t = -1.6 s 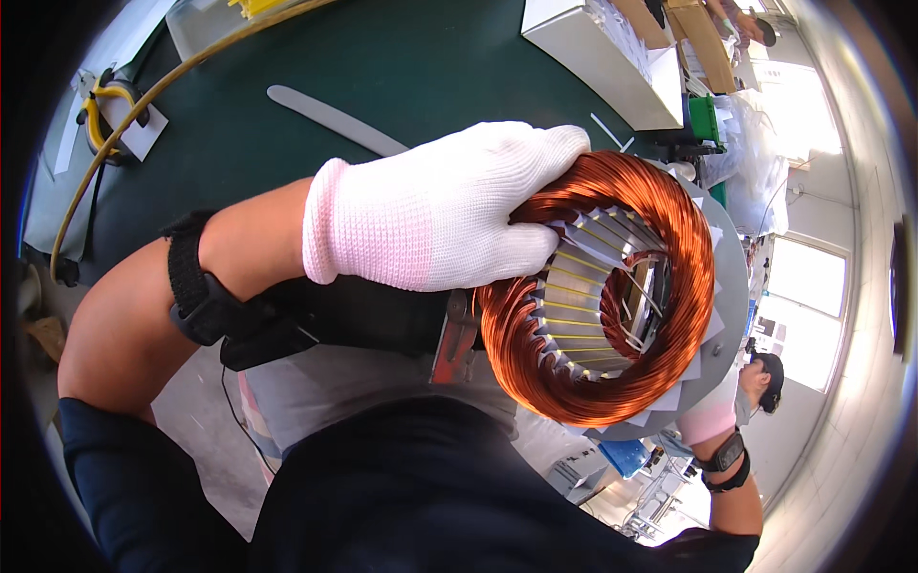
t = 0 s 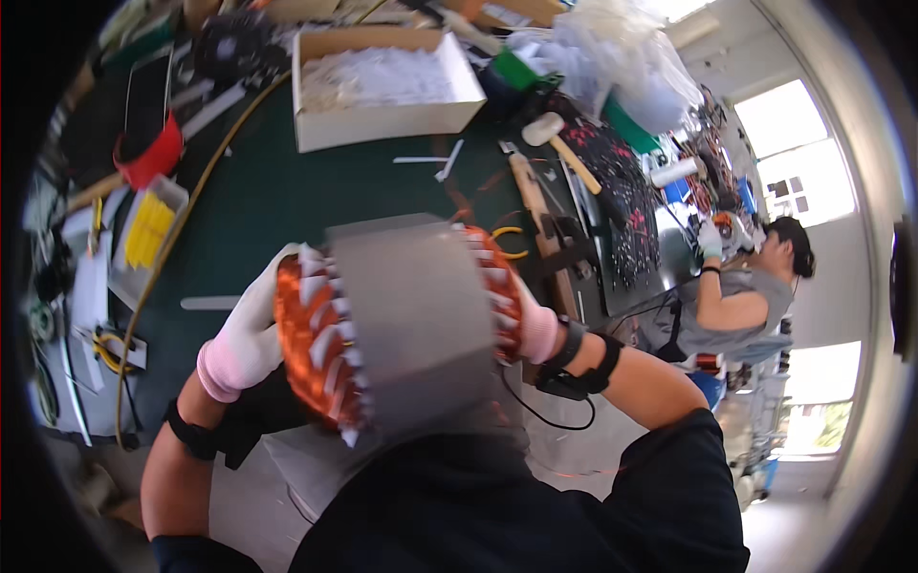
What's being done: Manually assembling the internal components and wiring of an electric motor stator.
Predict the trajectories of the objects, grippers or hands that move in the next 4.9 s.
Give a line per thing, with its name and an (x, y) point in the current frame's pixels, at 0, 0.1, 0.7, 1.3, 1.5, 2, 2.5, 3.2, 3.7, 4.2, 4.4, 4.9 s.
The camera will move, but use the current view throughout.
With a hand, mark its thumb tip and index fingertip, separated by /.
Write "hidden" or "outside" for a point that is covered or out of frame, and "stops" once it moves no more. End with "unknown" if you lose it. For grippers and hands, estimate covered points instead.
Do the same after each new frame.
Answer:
copper-wound motor stator: (402, 322) (378, 320) (413, 337) (396, 332) (375, 318) (364, 311) (363, 331) (278, 354) (263, 367) (244, 404) (232, 413) (254, 366)
black-handled knife: hidden hidden (482, 284) (500, 290) (486, 260) (531, 227) stops
flat metal blade tool: hidden hidden hidden hidden hidden hidden (392, 270) (391, 312) (385, 322) (374, 333) (342, 338) (303, 316)
left hand: (318, 306)/(332, 271) (294, 306)/(310, 277) (253, 323)/(265, 281) (285, 324)/(293, 321) (304, 353)/(307, 316) (310, 357)/(322, 318) (283, 335)/(300, 314) (167, 365)/(197, 371) (149, 379)/(176, 381) (114, 409)/(139, 406) (108, 389)/(131, 385) (100, 371)/(122, 360)
right hand: (474, 247)/(436, 258) (447, 272)/(425, 266) (544, 261)/(552, 254) (553, 293)/(549, 281) (500, 295)/(502, 289) (401, 269)/(395, 246) (412, 286)/(409, 257) (531, 308)/(508, 291) (535, 310)/(505, 295) (518, 308)/(491, 295) (485, 318)/(465, 303) (438, 328)/(408, 313)

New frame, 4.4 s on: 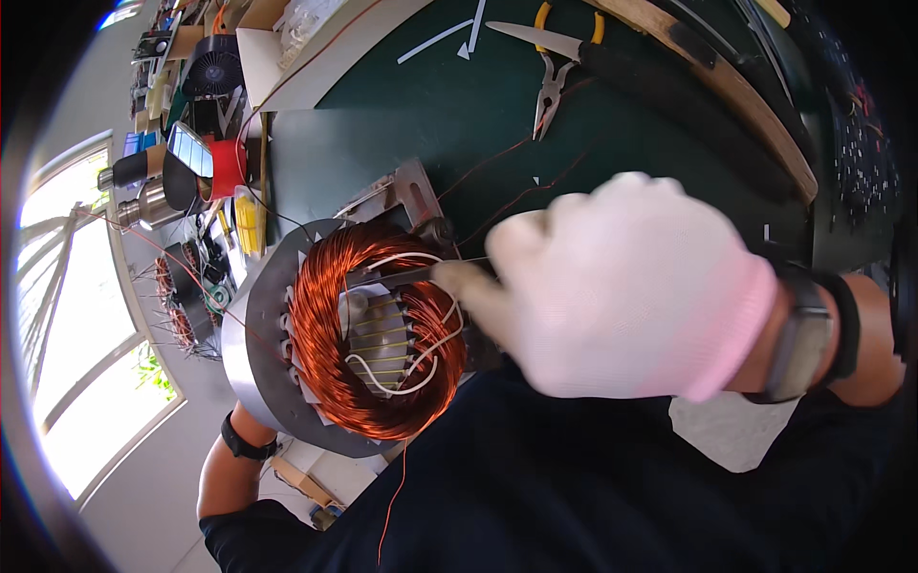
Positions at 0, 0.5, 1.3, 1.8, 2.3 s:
copper-wound motor stator: (344, 337) (343, 308) (362, 299) (362, 299) (373, 307)
flat metal blade tool: (416, 275) (381, 256) outside (651, 107) hidden
black-handled metal rod tool: (724, 47) (724, 47) (705, 25) (696, 16) (810, 235)
left hand: (281, 317)/(301, 308) (265, 314)/(283, 299) (321, 298)/(312, 282) (322, 290)/(320, 274) (364, 289)/(354, 217)
right hand: (517, 291)/(492, 263) (462, 294)/(432, 273) (640, 16)/outside (762, 72)/(753, 52) (810, 293)/(817, 289)

